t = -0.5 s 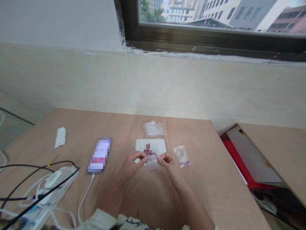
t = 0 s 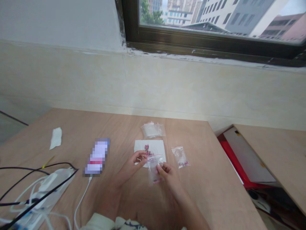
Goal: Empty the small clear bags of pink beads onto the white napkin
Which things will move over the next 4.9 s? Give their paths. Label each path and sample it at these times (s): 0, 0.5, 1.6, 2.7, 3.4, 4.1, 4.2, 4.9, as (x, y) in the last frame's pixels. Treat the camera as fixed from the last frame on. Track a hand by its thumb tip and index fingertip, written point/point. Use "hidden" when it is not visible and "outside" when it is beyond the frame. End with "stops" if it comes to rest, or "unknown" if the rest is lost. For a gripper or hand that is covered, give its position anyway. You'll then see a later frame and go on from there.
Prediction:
small clear zip bag: (154, 169) (183, 159) stops
small clear zip bag: hidden hidden (153, 130) (146, 166) (143, 166) (141, 162) stops
left hand: (145, 159)/(146, 157) (141, 161)/(141, 157) (139, 159)/(139, 156) (144, 167)/(143, 172) (139, 167)/(145, 161) (143, 168)/(143, 158) (144, 168)/(144, 158) (145, 167)/(145, 156)
right hand: (160, 164)/(160, 170) (164, 144)/(166, 135) (163, 134)/(158, 130) (147, 164)/(147, 169) (149, 165)/(150, 170) (153, 161)/(153, 161) (152, 161)/(151, 161) (154, 157)/(153, 155)

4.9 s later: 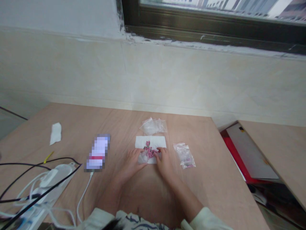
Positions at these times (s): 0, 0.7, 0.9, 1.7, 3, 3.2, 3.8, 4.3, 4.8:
left hand: (146, 163)/(146, 153) (146, 163)/(145, 153) (145, 163)/(145, 153) (144, 162)/(144, 152) (145, 162)/(145, 152) (145, 162)/(144, 152) (147, 162)/(146, 152) (142, 153)/(150, 150) (142, 152)/(144, 152)

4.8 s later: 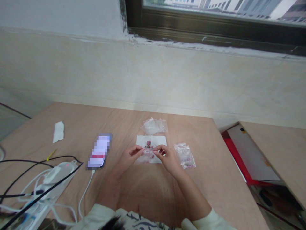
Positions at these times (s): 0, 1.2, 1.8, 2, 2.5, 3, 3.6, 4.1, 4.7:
small clear zip bag: (148, 155) (150, 157) (153, 160) (153, 159) (152, 157) (162, 160) (187, 157) stops
small clear zip bag: hidden hidden hidden hidden hidden hidden (151, 127) (151, 139) (150, 163)
left hand: (143, 151)/(144, 152) (146, 150)/(146, 154) (151, 151)/(150, 155) (148, 147)/(147, 153) (148, 146)/(146, 152) (146, 148)/(146, 154) (141, 149)/(141, 155) (140, 148)/(141, 144) (153, 164)/(148, 166)
right hand: (154, 151)/(154, 152) (155, 151)/(156, 153) (154, 150)/(157, 154) (156, 148)/(158, 151) (155, 147)/(157, 150) (168, 148)/(169, 154) (157, 135)/(153, 127) (159, 139)/(155, 141) (154, 159)/(156, 164)

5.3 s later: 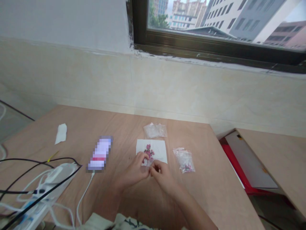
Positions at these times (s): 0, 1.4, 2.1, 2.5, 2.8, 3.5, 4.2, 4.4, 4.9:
small clear zip bag: (146, 167) (142, 160) stops
left hand: (146, 166)/(148, 161) (144, 166)/(144, 156) stops
right hand: (152, 169)/(154, 173) (153, 160)/(153, 160) (154, 160)/(153, 159) (151, 159)/(152, 156) (152, 159)/(151, 159) (152, 160)/(151, 161) (151, 158)/(149, 157) (154, 158)/(151, 156) (153, 154)/(150, 152)

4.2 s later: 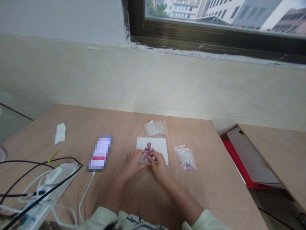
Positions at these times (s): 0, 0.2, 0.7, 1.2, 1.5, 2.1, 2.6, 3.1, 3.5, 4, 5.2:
small clear zip bag: (144, 158) (144, 158) (143, 157) (144, 157) (143, 156) (151, 158) (152, 160) (153, 159) (157, 159) (186, 156) (189, 159)
left hand: (147, 164)/(146, 153) (146, 164)/(146, 153) (145, 163)/(145, 153) (146, 160)/(145, 151) (147, 159)/(145, 148) (147, 157)/(146, 160) (152, 158)/(152, 161) (148, 157)/(149, 161) (150, 154)/(151, 157) (142, 151)/(144, 153) (152, 163)/(148, 167)
right hand: (152, 156)/(149, 156) (155, 156)/(151, 154) (154, 153)/(150, 151) (151, 153)/(148, 152) (146, 157)/(145, 156) (157, 154)/(158, 157) (154, 157)/(155, 160) (159, 155)/(161, 160) (160, 159)/(160, 164) (180, 146)/(184, 140) (156, 161)/(158, 162)

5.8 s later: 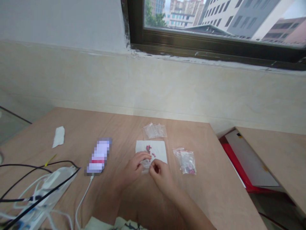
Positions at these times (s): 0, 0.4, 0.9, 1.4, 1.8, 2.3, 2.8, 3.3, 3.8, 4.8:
small clear zip bag: (146, 166) (145, 162) (141, 159) (140, 159) (140, 159) (140, 159) (140, 157) (140, 157) (139, 156) (142, 156)
left hand: (144, 165)/(152, 159) (145, 170)/(147, 156) (144, 163)/(145, 153) (143, 163)/(144, 152) (143, 163)/(144, 152) (143, 162)/(143, 152) (143, 161)/(143, 152) (143, 161)/(142, 151) (142, 160)/(142, 150) (146, 158)/(144, 148)
right hand: (151, 168)/(151, 173) (153, 158)/(153, 163) (153, 156)/(152, 157) (153, 155)/(152, 155) (154, 155)/(152, 153) (152, 149)/(151, 147) (150, 153)/(149, 151) (151, 152)/(149, 152) (151, 148)/(151, 148) (145, 157)/(145, 156)

